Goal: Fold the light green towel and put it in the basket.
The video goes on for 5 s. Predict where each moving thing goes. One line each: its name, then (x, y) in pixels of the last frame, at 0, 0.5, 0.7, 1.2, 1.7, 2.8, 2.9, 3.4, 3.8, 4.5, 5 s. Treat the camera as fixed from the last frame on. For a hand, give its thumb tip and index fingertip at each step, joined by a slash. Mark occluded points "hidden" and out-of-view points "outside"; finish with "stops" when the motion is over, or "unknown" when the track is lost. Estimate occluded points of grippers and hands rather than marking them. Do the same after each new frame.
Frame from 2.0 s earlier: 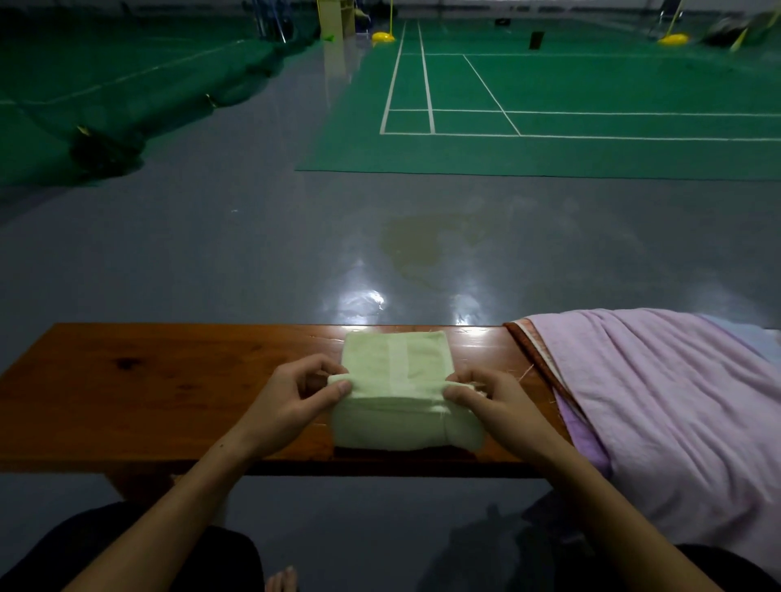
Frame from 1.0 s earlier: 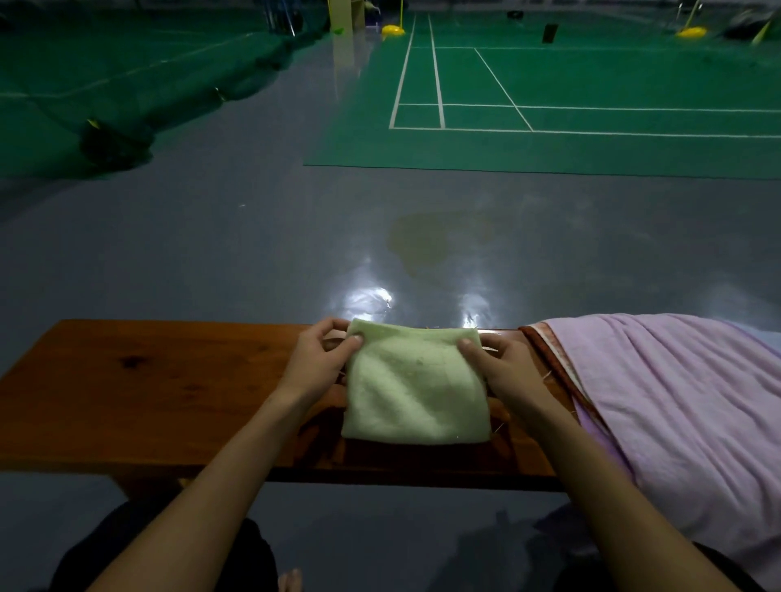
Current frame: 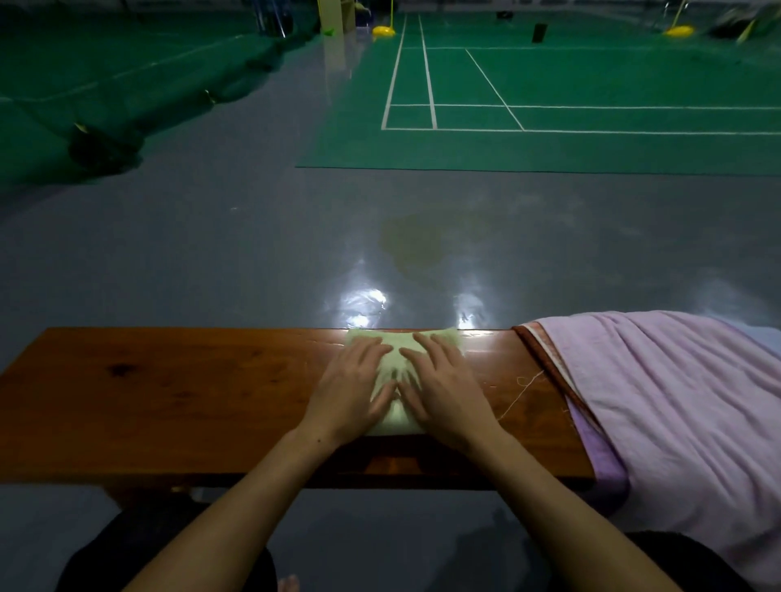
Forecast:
light green towel: (399, 380) (406, 381) (407, 384) (404, 381) (405, 372) (401, 402) (399, 405) (392, 405) (389, 398) (378, 400) (321, 374)
left hand: (394, 379)/(389, 350) (383, 384)/(361, 336) (365, 389)/(355, 352) (361, 432)/(366, 400) (356, 405)/(357, 390) (347, 371)/(328, 374) (352, 371)/(337, 363) (384, 408)/(372, 359) (355, 367)/(332, 348) (376, 359)/(365, 351) (307, 326)/(299, 324)
right hand: (403, 380)/(407, 353) (443, 375)/(448, 343) (464, 383)/(462, 362) (445, 428)/(442, 391) (457, 411)/(450, 385) (447, 370)/(467, 364) (445, 365)/(461, 347) (399, 409)/(407, 362) (422, 398)/(424, 384) (385, 399)/(409, 373) (352, 411)/(377, 344)

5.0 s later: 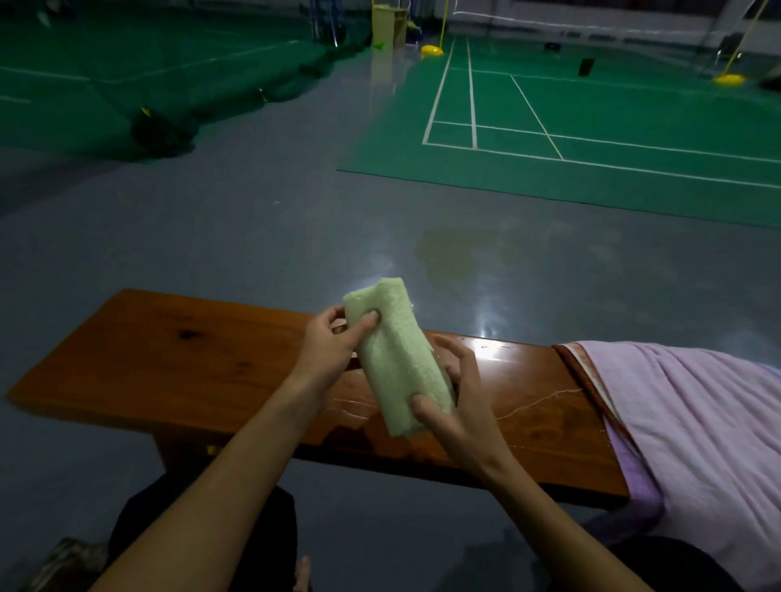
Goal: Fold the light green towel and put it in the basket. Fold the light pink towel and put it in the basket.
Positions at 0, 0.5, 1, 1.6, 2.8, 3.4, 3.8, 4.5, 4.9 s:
light green towel: (395, 356) (128, 400) outside outside outside hidden hidden hidden hidden
light pink towel: (696, 446) (696, 446) (696, 446) (696, 446) (696, 446) (696, 446) (696, 446) outside outside
left hand: (375, 314)/(364, 313) (135, 332)/(131, 335) outside outside outside (227, 364)/(239, 391) (522, 361)/(520, 384) (660, 418)/(637, 433) (628, 390)/(622, 403)
right hand: (411, 397)/(439, 339) (238, 417)/(221, 363) outside outside outside (294, 408)/(307, 403) (579, 404)/(590, 405) (674, 424)/(683, 434) (670, 409)/(676, 415)

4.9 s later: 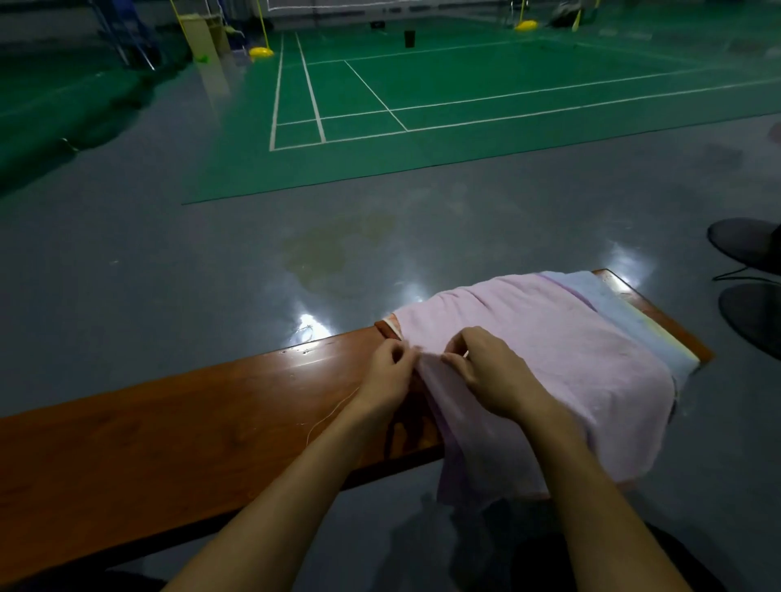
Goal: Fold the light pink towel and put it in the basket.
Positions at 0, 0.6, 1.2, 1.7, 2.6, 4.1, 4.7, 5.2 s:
light pink towel: (547, 372) (311, 427) (266, 437) (266, 437) (256, 441) (200, 511) (261, 454) (269, 430)
left hand: (417, 348)/(416, 361) (198, 398)/(200, 405) (186, 395)/(175, 369) (177, 399)/(159, 375) (159, 417)/(155, 397) outside/(15, 396) (128, 371)/(124, 374) (156, 353)/(146, 359)
right hand: (441, 354)/(450, 356) (358, 430)/(361, 378) (360, 380)/(370, 353) (359, 363)/(369, 347) (359, 375)/(351, 354) (338, 319)/(331, 340) (342, 302)/(361, 333) (337, 300)/(359, 329)

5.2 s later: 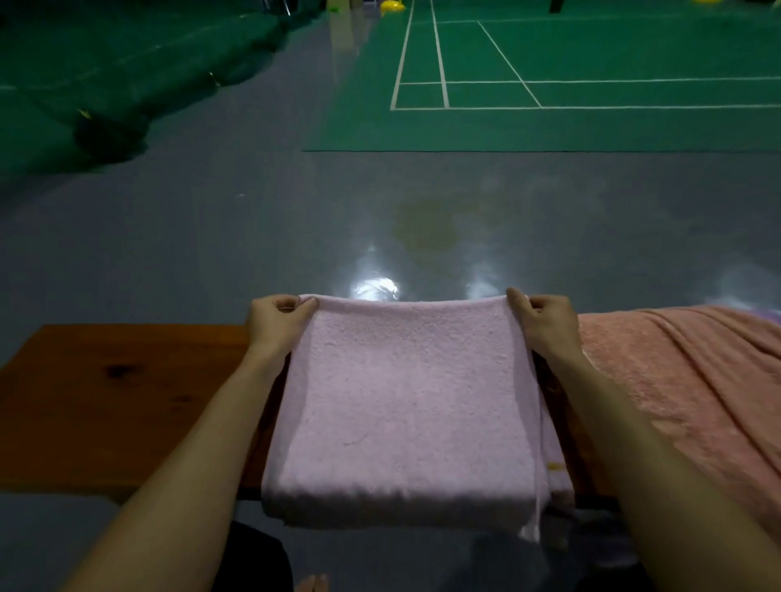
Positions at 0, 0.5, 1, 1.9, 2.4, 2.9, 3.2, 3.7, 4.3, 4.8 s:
light pink towel: (410, 409) (414, 417) (414, 417) (402, 420) (392, 418) (395, 418) (391, 417) (390, 432) (393, 433) (382, 432)
left hand: (315, 299)/(305, 302) (343, 354)/(335, 339) (376, 418)/(367, 382) (374, 414)/(347, 367) (455, 400)/(450, 384) (505, 401)/(515, 376) (487, 412)/(507, 394) (455, 373)/(453, 374) (403, 339)/(403, 340) (367, 335)/(366, 332)
right hand: (512, 288)/(526, 326) (501, 393)/(497, 394) (515, 425)/(514, 422) (518, 428)/(538, 403) (511, 415)/(537, 439) (511, 398)/(524, 389) (496, 425)/(512, 373) (497, 454)/(495, 438) (476, 389)/(469, 389) (460, 362)/(452, 352)

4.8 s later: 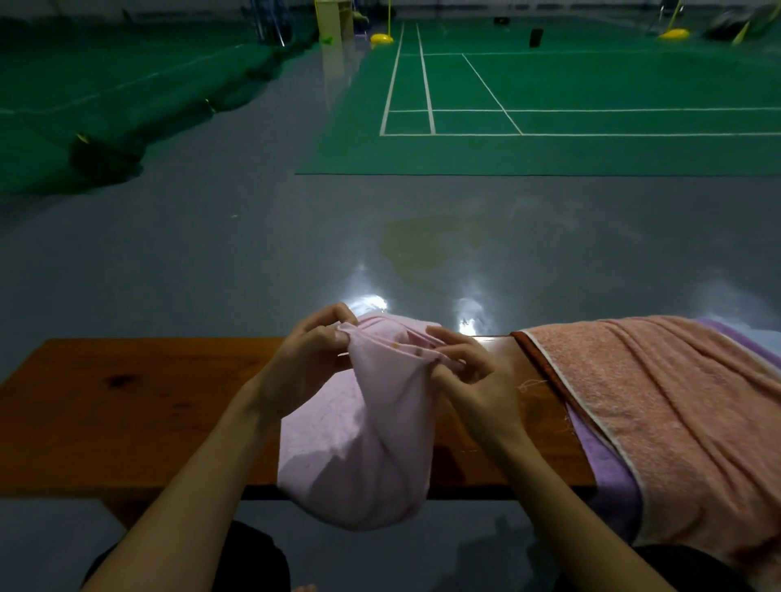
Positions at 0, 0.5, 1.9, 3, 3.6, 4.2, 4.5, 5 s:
light pink towel: (364, 427) (376, 429) (437, 444) (421, 431) (414, 412) stops
left hand: (350, 340)/(349, 339) (373, 355)/(357, 350) (375, 331)/(370, 324) (382, 370)/(386, 360) (409, 421)/(401, 370) (402, 419)/(390, 370) (376, 418)/(371, 375) (376, 471)/(371, 437)
right hand: (433, 365)/(425, 356) (456, 365)/(447, 349) (481, 320)/(478, 319) (444, 378)/(443, 364) (413, 413)/(426, 368) (410, 423)/(422, 373) (433, 426)/(442, 387) (449, 467)/(451, 431)

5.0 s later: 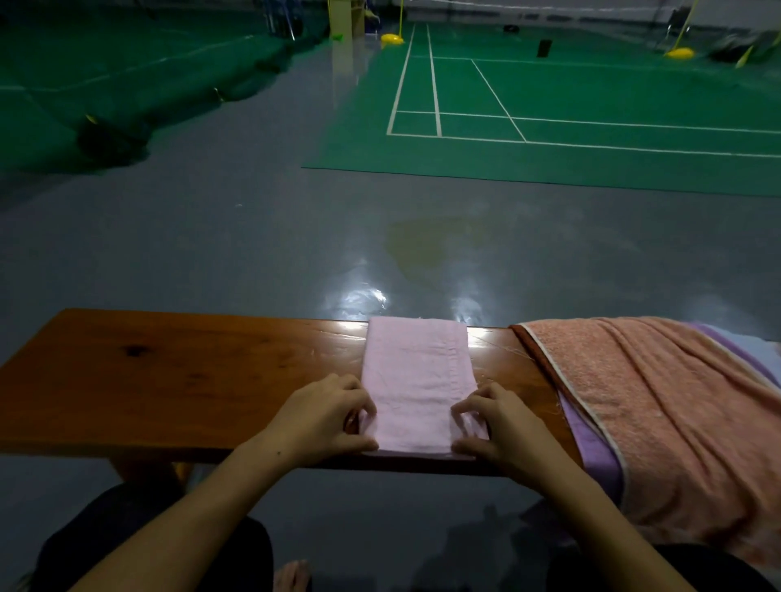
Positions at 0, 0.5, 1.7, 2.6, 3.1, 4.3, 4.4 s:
light pink towel: (419, 387) (420, 365) (418, 398) (416, 380) stops
left hand: (381, 441)/(377, 410) (384, 399)/(378, 388) (384, 356)/(385, 366) (371, 324)/(360, 332) (400, 374)/(399, 340) (379, 430)/(382, 397) (375, 425)/(381, 394)
right hand: (449, 440)/(451, 409) (449, 402)/(458, 396) (454, 399)/(447, 366) (458, 329)/(459, 344) (400, 379)/(404, 348) (452, 425)/(448, 382) (457, 424)/(447, 382)

